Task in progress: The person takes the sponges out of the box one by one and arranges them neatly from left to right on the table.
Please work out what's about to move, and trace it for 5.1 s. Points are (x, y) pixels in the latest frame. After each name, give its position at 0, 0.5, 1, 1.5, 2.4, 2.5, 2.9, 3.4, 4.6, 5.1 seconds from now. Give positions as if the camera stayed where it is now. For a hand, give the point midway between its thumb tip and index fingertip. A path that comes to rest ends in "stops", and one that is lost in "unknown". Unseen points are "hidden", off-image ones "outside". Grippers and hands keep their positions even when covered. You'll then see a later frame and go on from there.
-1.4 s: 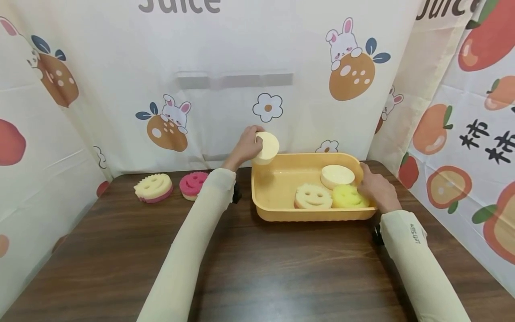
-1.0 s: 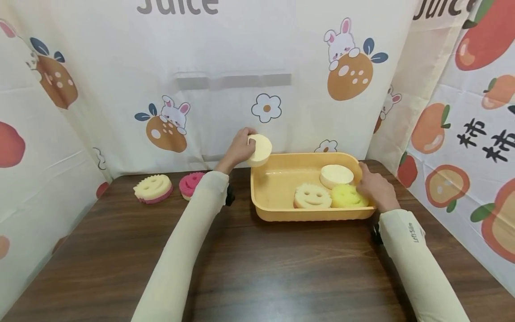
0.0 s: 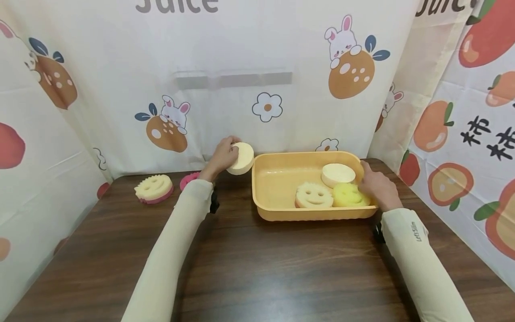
plain cream round sponge: (241, 157) (237, 163) (238, 171) (238, 178) stops
left hand: (238, 144) (234, 149) (236, 158) (237, 165) (235, 169) (235, 169) (235, 167) (235, 164) (248, 157) (261, 157)

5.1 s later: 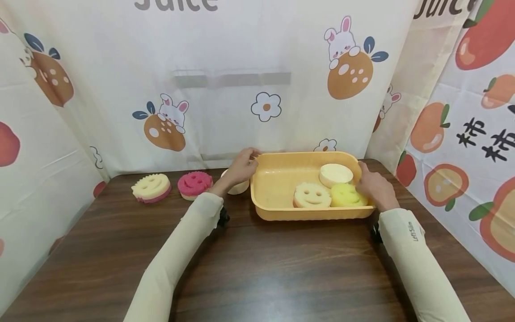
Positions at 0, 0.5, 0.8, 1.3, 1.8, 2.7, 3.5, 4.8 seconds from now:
left hand: (259, 157) (272, 159) (280, 161) (291, 165) (296, 169) (307, 176) (310, 185) (310, 189)

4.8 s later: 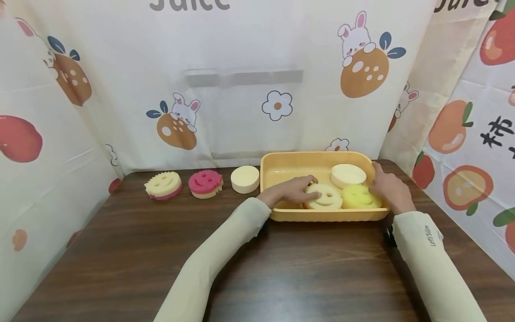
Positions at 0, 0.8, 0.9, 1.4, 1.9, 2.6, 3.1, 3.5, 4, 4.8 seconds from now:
cream and pink smiley sponge: (323, 198) (325, 198) (326, 198) (325, 198) (324, 197) (322, 196) (320, 193) (320, 191) (318, 188) (312, 186)
left hand: (321, 189) (323, 190) (323, 190) (322, 190) (321, 189) (320, 184) (319, 179) (318, 177) (317, 172) (312, 170)

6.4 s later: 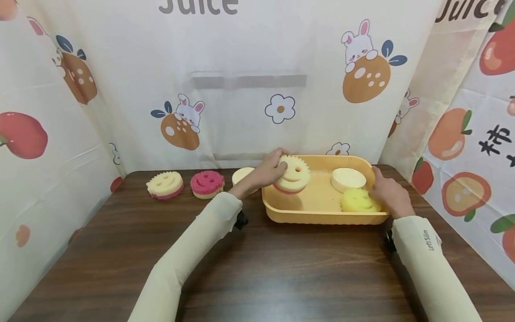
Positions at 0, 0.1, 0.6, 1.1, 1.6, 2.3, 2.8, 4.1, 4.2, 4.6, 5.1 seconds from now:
cream and pink smiley sponge: (291, 174) (290, 175) (281, 173) (272, 173) (264, 174) (253, 176) (247, 180) (221, 188) (219, 188) (212, 189) (202, 193)
left hand: (290, 159) (288, 159) (280, 158) (270, 157) (261, 158) (251, 160) (243, 165) (217, 172) (215, 173) (207, 174) (198, 177)

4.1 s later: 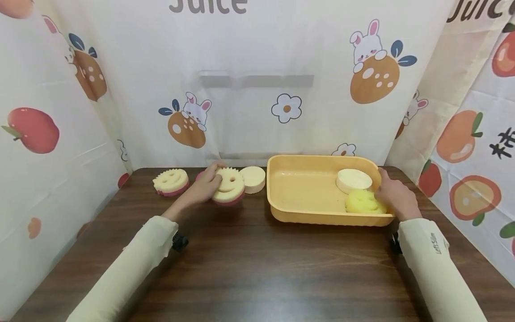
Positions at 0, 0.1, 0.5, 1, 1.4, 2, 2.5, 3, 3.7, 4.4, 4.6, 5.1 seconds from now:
cream and pink smiley sponge: (226, 186) (224, 186) (218, 188) (208, 191) (202, 194) (190, 198) (180, 200) (175, 203) (168, 207) (162, 208) stops
left hand: (223, 171) (221, 171) (213, 172) (204, 175) (198, 177) (185, 181) (176, 182) (170, 185) (162, 188) (156, 190) stops

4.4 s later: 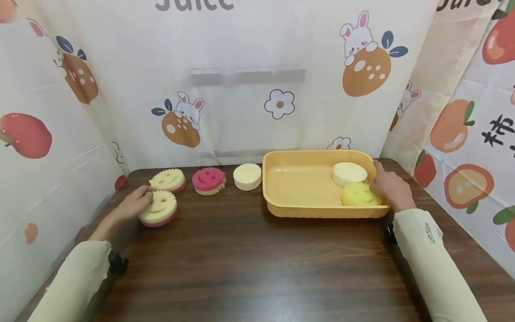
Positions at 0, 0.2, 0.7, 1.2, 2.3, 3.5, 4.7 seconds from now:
left hand: (151, 191) (149, 191) (148, 192) (148, 194) (156, 176) (205, 160) (242, 151)

